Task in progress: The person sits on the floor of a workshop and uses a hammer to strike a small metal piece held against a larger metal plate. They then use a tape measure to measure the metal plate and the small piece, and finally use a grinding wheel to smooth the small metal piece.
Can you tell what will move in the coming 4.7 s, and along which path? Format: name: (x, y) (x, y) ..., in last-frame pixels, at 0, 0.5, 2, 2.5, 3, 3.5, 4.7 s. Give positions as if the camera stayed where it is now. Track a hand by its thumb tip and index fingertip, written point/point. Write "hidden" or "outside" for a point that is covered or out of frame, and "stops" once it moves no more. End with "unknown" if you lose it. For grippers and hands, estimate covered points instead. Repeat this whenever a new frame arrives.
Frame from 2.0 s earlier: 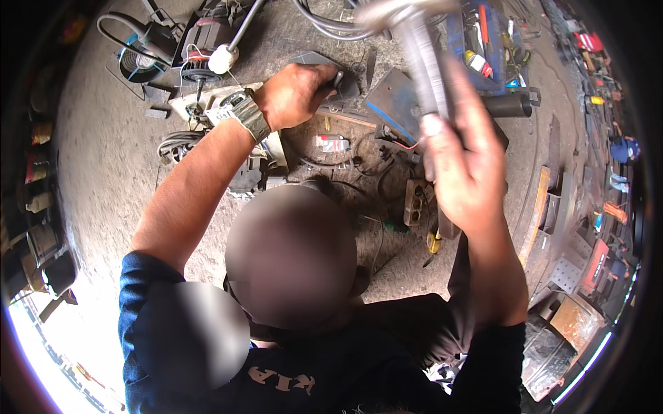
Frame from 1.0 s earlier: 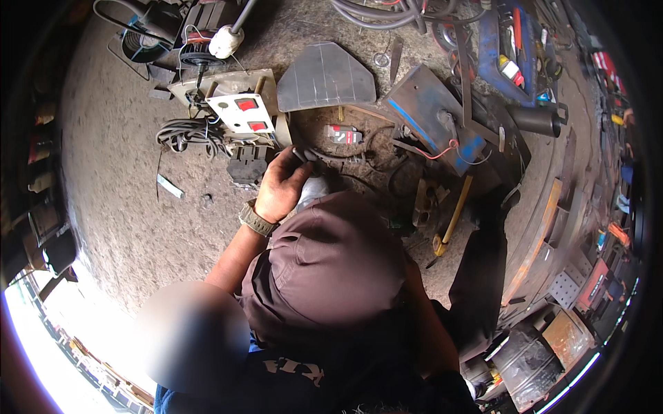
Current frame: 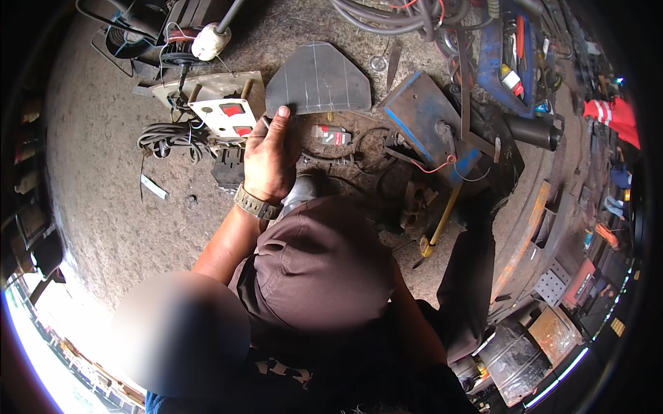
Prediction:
steel hammer: hidden hidden (378, 261) (376, 246) stops
small metal center punch: (266, 122) (271, 128) (301, 107) (321, 65) (327, 66) stops
gray steel plate with cut corners and scribed lines: (318, 82) (320, 86) (335, 72) stops
left hand: (282, 110)/(286, 121) (288, 119)/(290, 125) (309, 116)/(305, 109) (331, 77)/(327, 67) (334, 80)/(329, 66) (335, 85)/(329, 70) (337, 80)/(331, 64)

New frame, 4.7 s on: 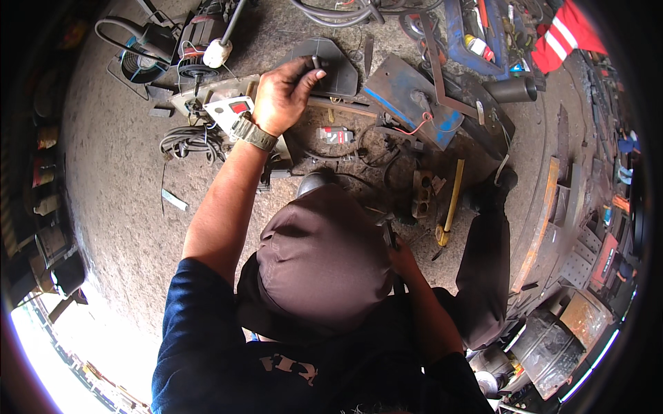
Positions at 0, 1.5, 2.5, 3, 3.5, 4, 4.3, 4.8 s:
steel hammer: (391, 237) (391, 237) (417, 140) (388, 71) (414, 176) (402, 238) (400, 235) (396, 234)
small metal center punch: (316, 64) (328, 68) (328, 71) (330, 76) (302, 92) (281, 107) (280, 112) (271, 88)
left hand: (323, 75)/(317, 64) (328, 78)/(323, 71) (329, 81)/(324, 72) (330, 83)/(329, 76) (309, 98)/(304, 94) (291, 114)/(290, 104) (291, 114)/(287, 103) (287, 91)/(284, 80)
right hand: (386, 247)/(388, 235) (387, 246)/(388, 236) (414, 188)/(431, 141) (394, 131)/(407, 67) (412, 215)/(427, 172) (400, 254)/(406, 237) (399, 249)/(406, 229) (395, 249)/(401, 230)

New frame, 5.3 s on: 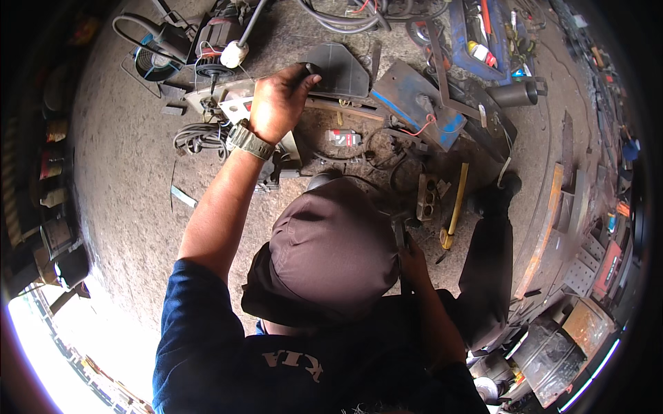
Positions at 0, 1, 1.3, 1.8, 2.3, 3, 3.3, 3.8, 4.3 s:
steel hammer: (400, 236) (401, 222) (372, 104) (352, 82) (425, 231) (420, 242) (415, 235) (415, 236) (411, 232)
small metal center punch: (307, 71) (320, 76) (317, 78) (313, 81) (285, 117) hidden hidden hidden hidden
gray steel plate with cut corners and scribed lines: (331, 70) (331, 70) (331, 70) (331, 70) (331, 70) (350, 69) (345, 69) (338, 66) (330, 50)
left hand: (316, 79)/(311, 73) (316, 87)/(317, 77) (311, 88)/(317, 78) (315, 88)/(313, 81) (282, 123)/(283, 118) (328, 94)/(323, 61) (329, 100)/(328, 46) (319, 92)/(332, 47) (314, 67)/(320, 23)
right hand: (400, 248)/(406, 231) (396, 236)/(407, 204) (378, 157)/(392, 103) (382, 132)/(381, 75) (425, 255)/(420, 245) (417, 249)/(412, 240) (410, 243)/(414, 232) (407, 242)/(411, 232) (407, 239)/(409, 230)

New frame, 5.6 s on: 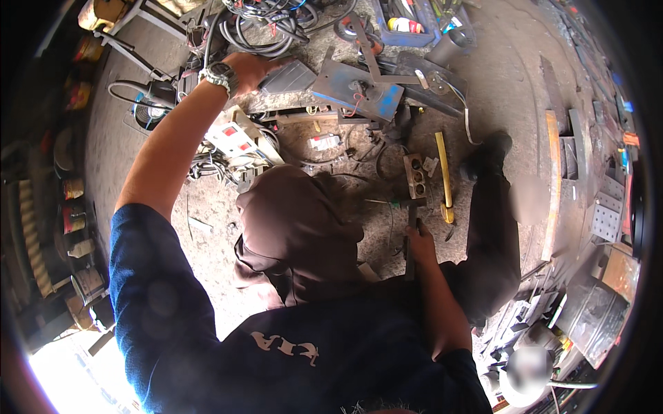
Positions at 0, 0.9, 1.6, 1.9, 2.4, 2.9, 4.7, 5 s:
small metal center punch: hidden hidden hidden hidden (269, 77) (268, 77) (284, 83) (284, 84)
left hand: (254, 92)/(291, 59) (259, 99)/(285, 53) (294, 114)/(270, 57) (283, 93)/(257, 58) (275, 84)/(275, 80) (281, 81)/(280, 83) (290, 85)/(283, 86) (289, 86)/(283, 86)
right hand: (407, 228)/(414, 220) (405, 231)/(413, 221) (405, 231)/(412, 223) (403, 231)/(412, 221) (403, 234)/(411, 224) (405, 236)/(412, 226) stops

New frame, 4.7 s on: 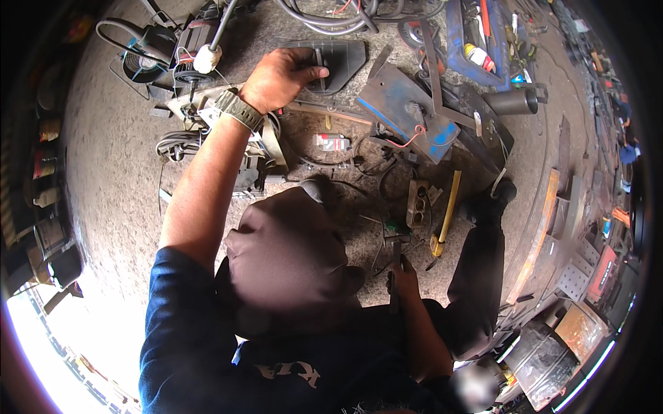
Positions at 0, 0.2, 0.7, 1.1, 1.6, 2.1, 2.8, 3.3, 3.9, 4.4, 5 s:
steel hammer: (398, 256) (397, 257) (397, 254) (397, 254) (397, 254) (396, 196) (381, 112) (385, 260) (383, 251) stops
small metal center punch: (320, 68) (319, 69) (319, 67) (319, 66) (318, 67) (323, 79) (325, 79) (281, 179) (282, 106) (296, 86) (304, 84)
left hand: (327, 74)/(316, 70) (327, 74)/(316, 71) (325, 73)/(318, 67) (325, 72)/(317, 68) (325, 73)/(317, 67) (327, 91)/(320, 81) (328, 92)/(320, 84) (288, 184)/(284, 182) (310, 108)/(308, 96) (309, 92)/(307, 83) (316, 92)/(311, 83)
right hand: (393, 263)/(399, 252) (392, 266)/(399, 255) (392, 263)/(398, 251) (392, 262)/(399, 250) (391, 263)/(398, 251) (391, 230)/(409, 190) (393, 165)/(405, 108) (384, 268)/(386, 258) (381, 266)/(385, 251) stops

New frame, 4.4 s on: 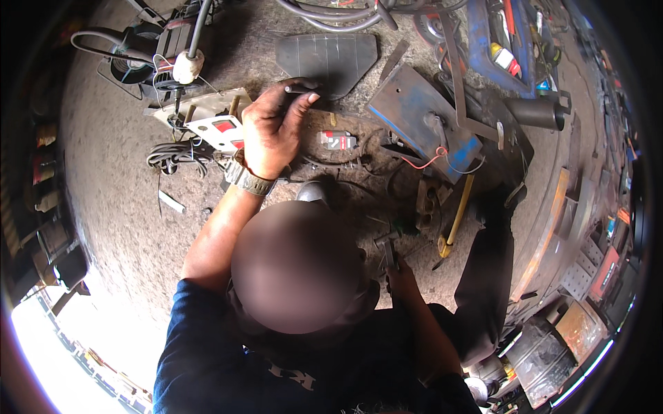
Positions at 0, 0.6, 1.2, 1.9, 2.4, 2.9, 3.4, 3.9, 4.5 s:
steel hammer: (391, 254) (392, 254) (392, 253) (392, 251) (390, 248) (391, 173) (400, 188) (394, 234) (385, 233)
small metal center punch: (296, 90) (305, 88) (323, 67) (334, 70) (350, 83) (337, 102) (333, 90) (331, 61) (328, 63)
left hand: (311, 97)/(309, 86) (320, 98)/(314, 87) (329, 83)/(322, 74) (335, 82)/(331, 74) (336, 91)/(345, 80) (314, 91)/(345, 93) (313, 84)/(342, 81) (324, 75)/(327, 64) (326, 76)/(326, 65)
right hand: (387, 268)/(392, 251) (389, 268)/(395, 251) (388, 268)/(394, 250) (388, 267)/(394, 250) (386, 267)/(395, 246) (374, 204)/(404, 171) (381, 215)/(408, 179) (382, 254)/(399, 233) (374, 255)/(390, 232)

